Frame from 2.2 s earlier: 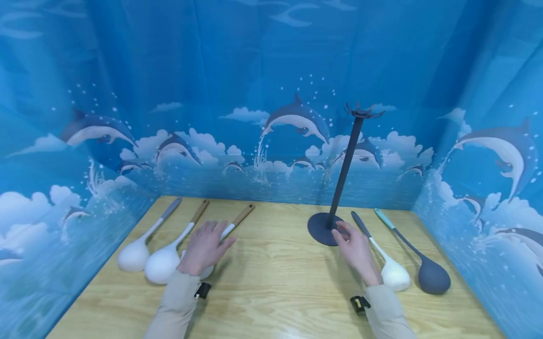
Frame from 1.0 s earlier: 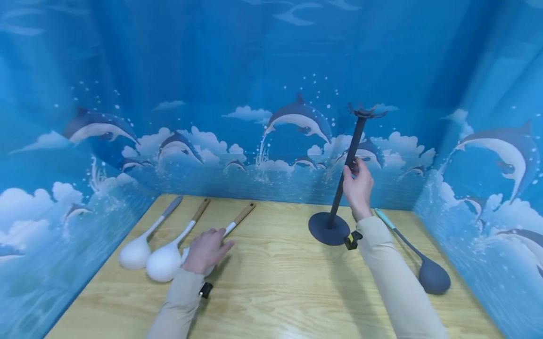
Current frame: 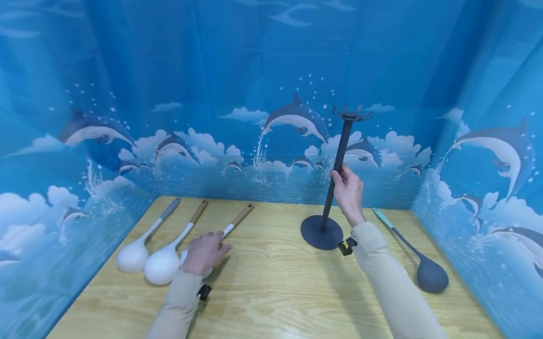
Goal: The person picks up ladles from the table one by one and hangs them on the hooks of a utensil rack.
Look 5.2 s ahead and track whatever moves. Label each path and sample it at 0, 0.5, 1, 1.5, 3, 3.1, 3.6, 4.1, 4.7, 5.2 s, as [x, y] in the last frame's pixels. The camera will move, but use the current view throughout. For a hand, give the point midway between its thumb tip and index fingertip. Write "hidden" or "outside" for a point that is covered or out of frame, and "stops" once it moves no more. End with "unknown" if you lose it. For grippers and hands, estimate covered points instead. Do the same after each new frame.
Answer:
dark gray utensil rack: [333, 183] [324, 187] [311, 193] [304, 199] [299, 201] stops
white ladle with wooden handle: [226, 232] [226, 232] [226, 232] [226, 232] [228, 233] [229, 229] [230, 218] [237, 207] [252, 192] [254, 182]
left hand: [226, 243] [227, 242] [228, 242] [227, 241] [222, 236] [224, 234] [224, 224] [237, 214] [254, 192] [257, 182]
right hand: [331, 169] [321, 172] [308, 178] [300, 184] [318, 163] [327, 154] [333, 119] [309, 125] stops

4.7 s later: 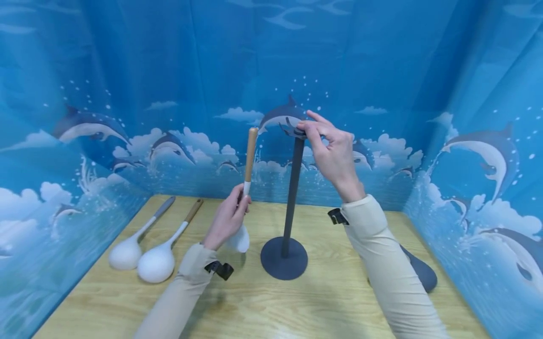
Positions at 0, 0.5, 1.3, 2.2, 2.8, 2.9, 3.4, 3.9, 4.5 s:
white ladle with wooden handle: [245, 191] [248, 181] [254, 170] [259, 167] stops
left hand: [248, 191] [251, 181] [256, 173] [262, 169] stops

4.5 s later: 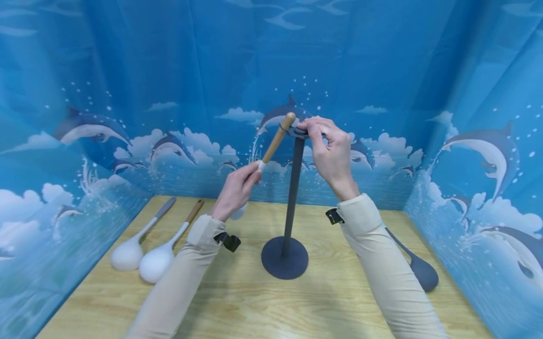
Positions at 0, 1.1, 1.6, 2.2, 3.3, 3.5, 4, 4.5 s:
white ladle with wooden handle: [260, 168] [272, 176] [276, 176] stops
left hand: [263, 169] [275, 180] [278, 179] [278, 180] [254, 201] [250, 206] [247, 211] [239, 214]
right hand: [303, 124] [304, 124] [304, 124] [305, 122] [332, 134] [334, 148] [328, 178] [328, 203]

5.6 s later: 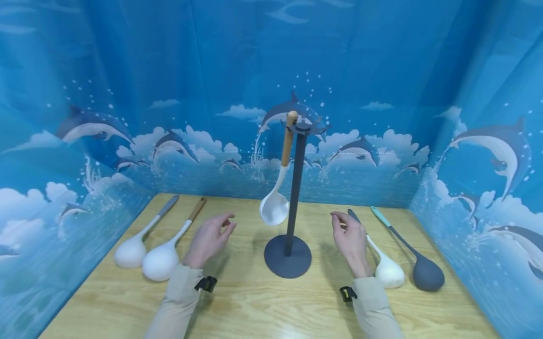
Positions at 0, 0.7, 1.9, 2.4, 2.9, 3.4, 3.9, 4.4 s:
white ladle with wooden handle: [176, 238] [176, 238] [176, 239] [180, 238] [188, 232] [192, 219] [207, 210] [232, 200]
left hand: [235, 220] [202, 229] [179, 233] [180, 241] [184, 231] [189, 220] [204, 211] [228, 204]
right hand: [333, 214] [333, 218] [332, 223] [329, 227] [329, 226] [325, 225] [317, 223] [316, 218]

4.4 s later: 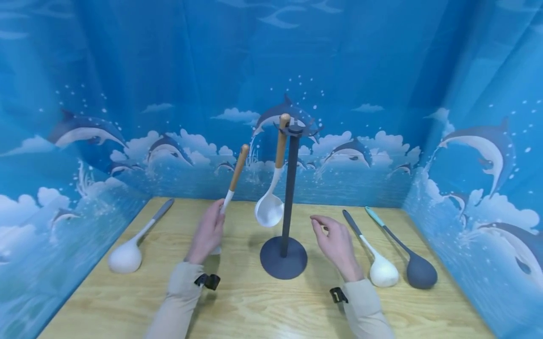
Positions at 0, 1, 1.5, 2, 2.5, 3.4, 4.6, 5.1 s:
white ladle with wooden handle: [227, 202] [240, 187] [248, 178] [254, 176] [259, 178] [262, 184] stops
left hand: [223, 206] [243, 191] [248, 182] [255, 179] [258, 181] [261, 184] [256, 205] [251, 211]
right hand: [311, 219] [320, 146] [316, 123] [303, 126] stops

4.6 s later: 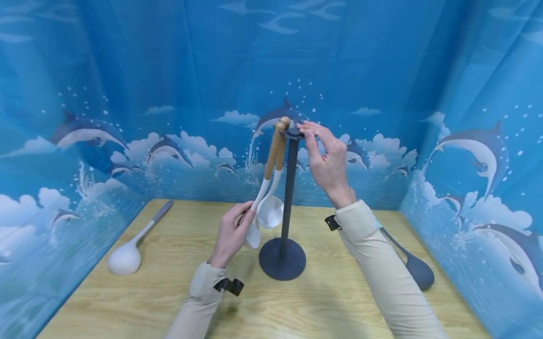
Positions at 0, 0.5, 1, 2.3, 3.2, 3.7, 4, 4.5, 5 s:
left hand: [256, 206] [251, 212] [247, 215] [223, 210] [211, 208] [205, 207] stops
right hand: [302, 130] [302, 130] [303, 130] [309, 124] [326, 140] [320, 167] [320, 179] [321, 197] [323, 208]

